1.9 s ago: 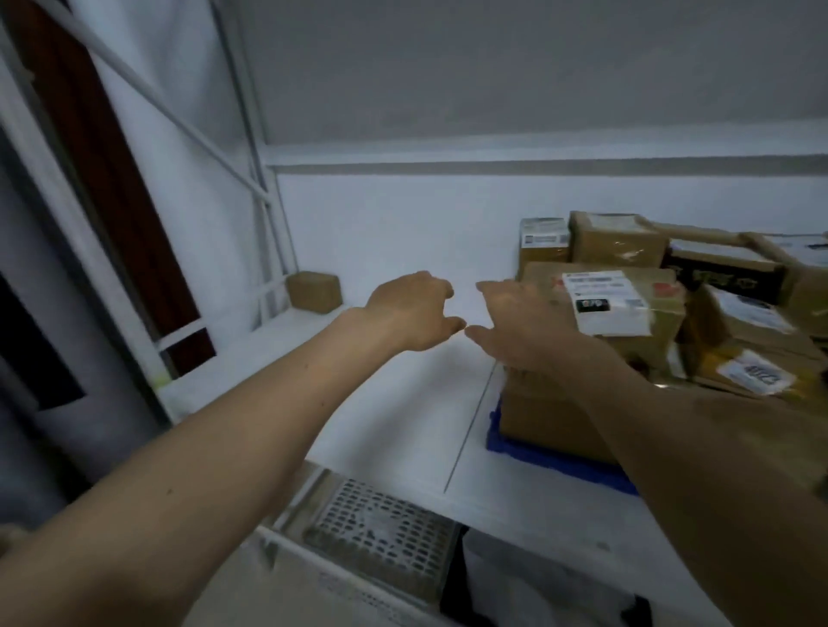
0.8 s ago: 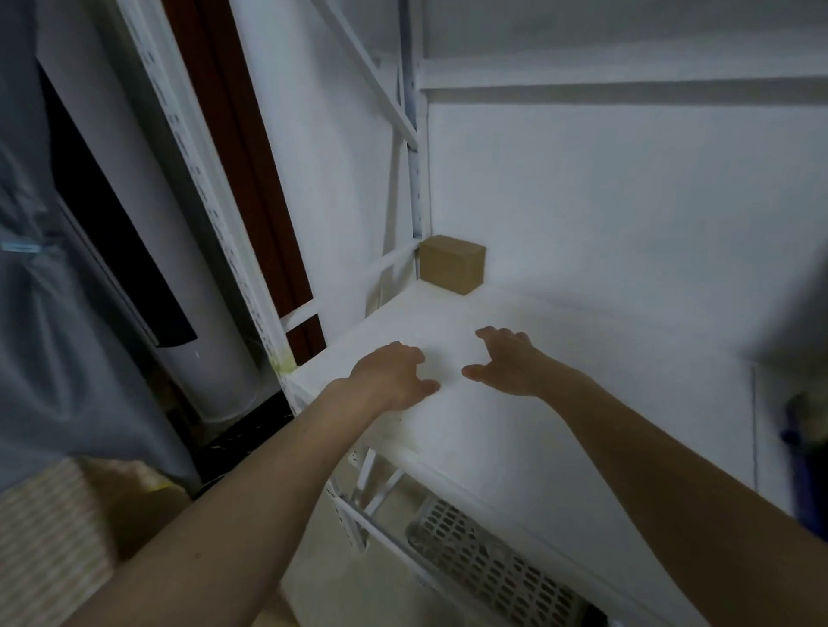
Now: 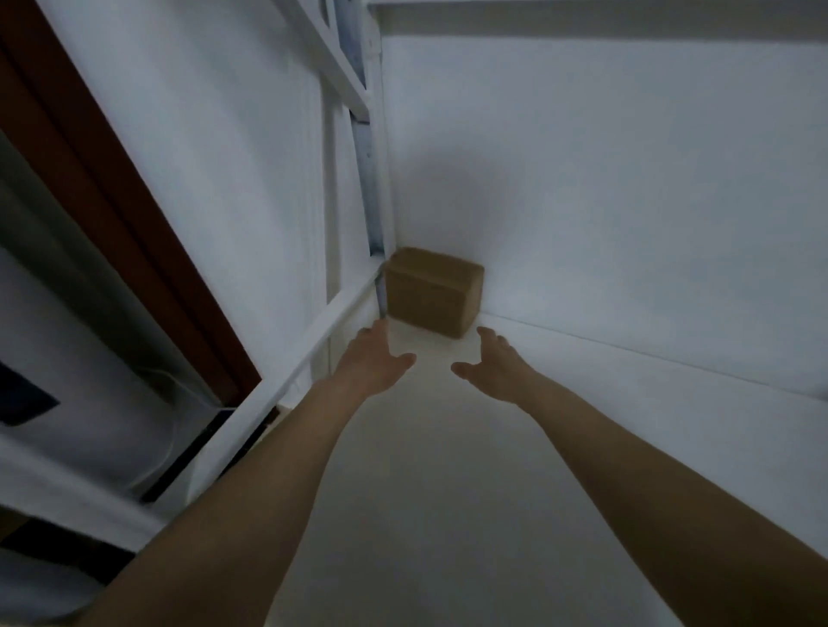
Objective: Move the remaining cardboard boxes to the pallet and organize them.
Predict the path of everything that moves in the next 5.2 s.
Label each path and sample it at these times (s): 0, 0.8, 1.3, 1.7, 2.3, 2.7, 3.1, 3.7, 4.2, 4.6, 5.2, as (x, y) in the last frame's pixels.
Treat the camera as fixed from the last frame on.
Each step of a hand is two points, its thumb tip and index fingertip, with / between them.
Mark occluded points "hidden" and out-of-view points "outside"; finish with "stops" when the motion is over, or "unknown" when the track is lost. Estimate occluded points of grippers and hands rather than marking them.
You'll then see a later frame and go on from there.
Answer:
small plain brown cardboard box: (433, 292) (435, 291) (508, 335) (673, 452) hidden hidden hidden hidden hidden hidden hidden
left hand: (416, 352)/(381, 317) (422, 308)/(395, 279) (471, 343)/(464, 311) (626, 435)/(604, 398) unknown
right hand: (451, 363)/(481, 327) (440, 327)/(477, 297) (531, 348)/(561, 350) (762, 519)/(786, 529) unknown

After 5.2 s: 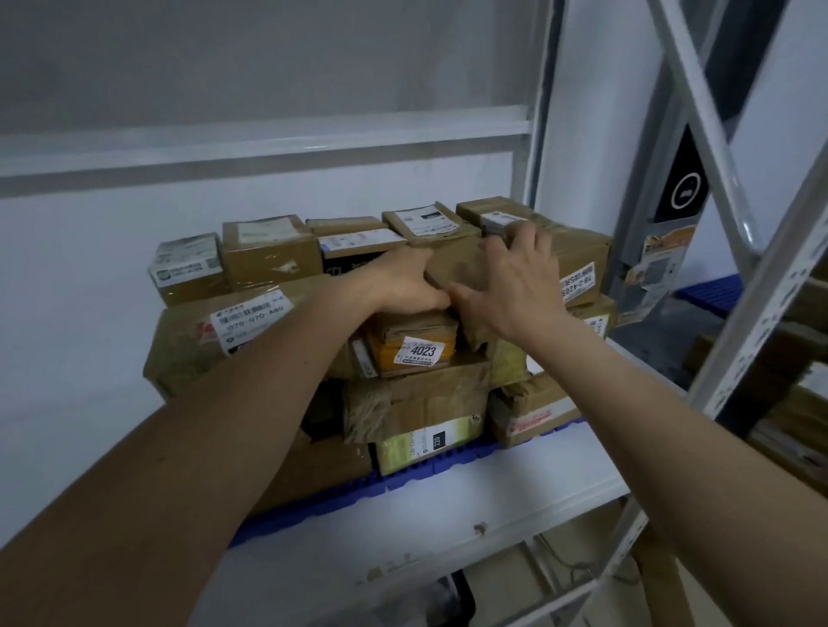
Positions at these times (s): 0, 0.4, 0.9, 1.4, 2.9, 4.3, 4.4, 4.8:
left hand: (453, 298)/(444, 267) (167, 236)/(134, 209) (69, 387)/(80, 408) (134, 321)/(163, 341) (193, 333)/(250, 354) (354, 374)/(364, 280) (367, 392)/(392, 298) (370, 390)/(394, 299)
right hand: (446, 282)/(488, 247) (245, 354)/(229, 322) (134, 513)/(108, 472) (186, 486)/(189, 443) (197, 493)/(194, 460) (402, 368)/(466, 384) (416, 362)/(469, 394) (408, 355)/(457, 391)

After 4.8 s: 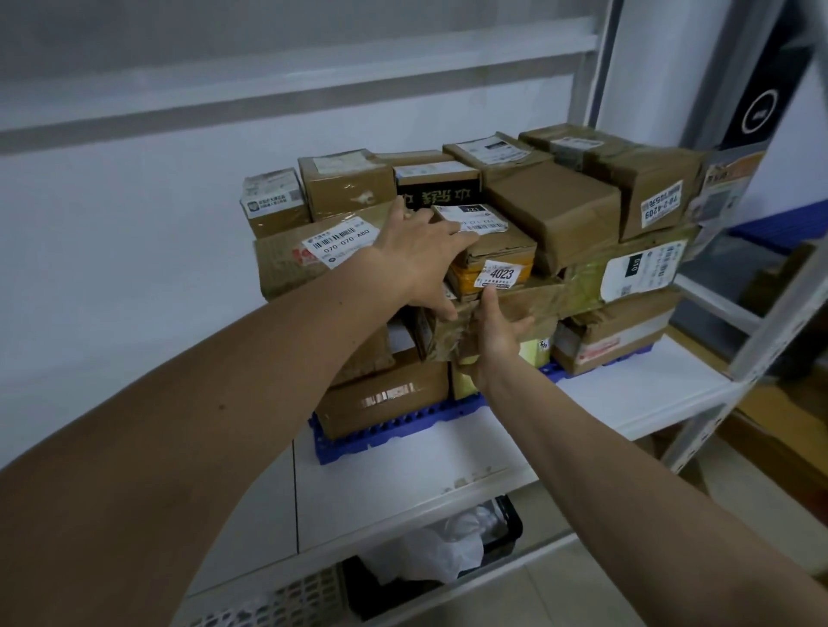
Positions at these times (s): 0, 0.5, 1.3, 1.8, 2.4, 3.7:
left hand: (461, 314)/(477, 225) (561, 287)/(545, 194) (612, 155)/(572, 149) (654, 125)/(599, 123) (630, 143)/(568, 138) (564, 117)/(545, 130)
right hand: (488, 283)/(529, 320) (600, 272)/(584, 294) (682, 241)/(690, 273) (652, 187)/(624, 224) (624, 194)/(585, 224) (617, 132)/(607, 146)

